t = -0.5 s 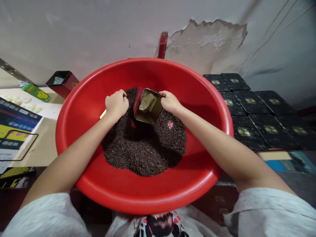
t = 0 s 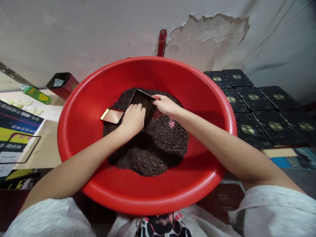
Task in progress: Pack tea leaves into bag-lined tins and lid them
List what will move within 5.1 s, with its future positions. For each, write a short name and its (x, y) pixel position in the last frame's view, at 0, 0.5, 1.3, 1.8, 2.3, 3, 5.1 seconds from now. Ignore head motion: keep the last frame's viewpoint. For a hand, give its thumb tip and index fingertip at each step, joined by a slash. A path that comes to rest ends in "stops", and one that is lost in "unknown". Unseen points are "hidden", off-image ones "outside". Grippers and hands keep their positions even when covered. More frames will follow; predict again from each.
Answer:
red square tea tin: (145, 107) (147, 123) (154, 129) (155, 115) (157, 121) (152, 125) (151, 127)
clear plastic liner bag: (147, 112) (146, 123) (156, 119) (158, 126) (160, 118) (157, 112) (154, 115)
left hand: (142, 118)/(142, 115) (143, 125)/(143, 127) (154, 123)/(151, 126) (155, 136)/(155, 141) (162, 134)/(160, 127) (151, 113)/(152, 114) (143, 114)/(149, 105)
right hand: (152, 103)/(145, 99) (154, 112)/(157, 119) (150, 109)/(153, 113) (157, 120)/(163, 122) (167, 115)/(168, 111) (155, 102)/(157, 106) (159, 106)/(158, 107)

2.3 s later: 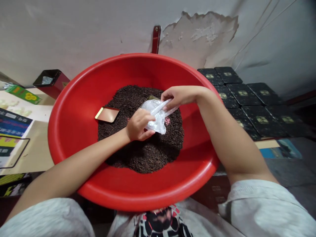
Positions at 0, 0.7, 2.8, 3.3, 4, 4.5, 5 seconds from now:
red square tea tin: (153, 118) (149, 123) (147, 125) (147, 122) (142, 117) stops
clear plastic liner bag: (156, 115) (153, 109) (150, 112) (151, 109) (136, 95) (138, 95) (141, 94)
left hand: (158, 131)/(156, 124) (147, 110)/(147, 111) (139, 112)/(144, 102) (145, 109)/(138, 109) (120, 98)/(120, 105) (123, 95)/(122, 105) (127, 95)/(126, 102)
right hand: (163, 112)/(163, 108) (151, 99)/(153, 104) (154, 103)/(154, 105) (160, 127)/(155, 110) (142, 103)/(148, 98) (134, 111)/(145, 100) (138, 105)/(152, 98)

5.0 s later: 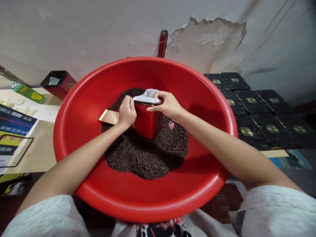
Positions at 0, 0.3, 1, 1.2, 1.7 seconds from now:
red square tea tin: (148, 119) (150, 118) (155, 121) (155, 120) (159, 123)
clear plastic liner bag: (148, 97) (148, 96) (148, 100) (148, 102) (156, 112)
left hand: (134, 99)/(132, 104) (135, 103)/(133, 107) (144, 115)/(140, 116) (146, 117)/(138, 118) (139, 109)/(139, 119)
right hand: (145, 109)/(159, 102) (150, 104)/(159, 102) (161, 105)/(161, 106) (165, 102)/(165, 106) unknown

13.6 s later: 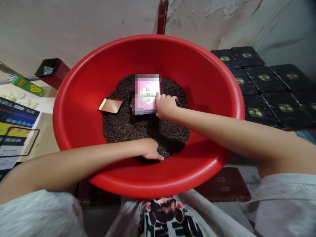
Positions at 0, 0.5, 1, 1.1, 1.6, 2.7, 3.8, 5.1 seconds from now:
red square tea tin: (147, 94) (146, 94) (147, 94) (146, 93) (152, 96) (153, 101) (152, 100) (150, 100)
clear plastic liner bag: (145, 105) (143, 106) (147, 106) (146, 104) (152, 92) (153, 97) (152, 90) (149, 89)
left hand: (164, 159)/(153, 154) (161, 158)/(167, 142) (146, 105)/(139, 93) (146, 108)/(137, 92) (142, 93)/(140, 87) (142, 88)/(134, 92) (136, 93)/(136, 93) (135, 87)/(131, 85)
right hand: (157, 113)/(156, 92) (154, 114)/(147, 94) (157, 113)/(155, 91) (157, 107)/(154, 89) (170, 80)/(165, 83) (160, 86)/(160, 88) (167, 79)/(170, 76) (168, 81)/(166, 74)

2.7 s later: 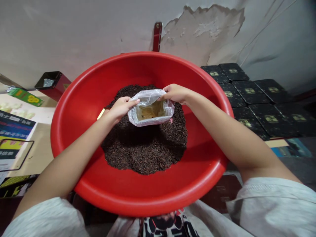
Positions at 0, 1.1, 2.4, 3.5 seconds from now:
clear plastic liner bag: (151, 107) (149, 100) (147, 99) (147, 96)
left hand: (141, 101)/(133, 105) (135, 106)/(135, 106) (134, 101)/(130, 98) (135, 105)/(128, 99)
right hand: (158, 99)/(157, 100) (163, 92)/(166, 90) (164, 94)/(162, 88) (160, 100)/(165, 98)

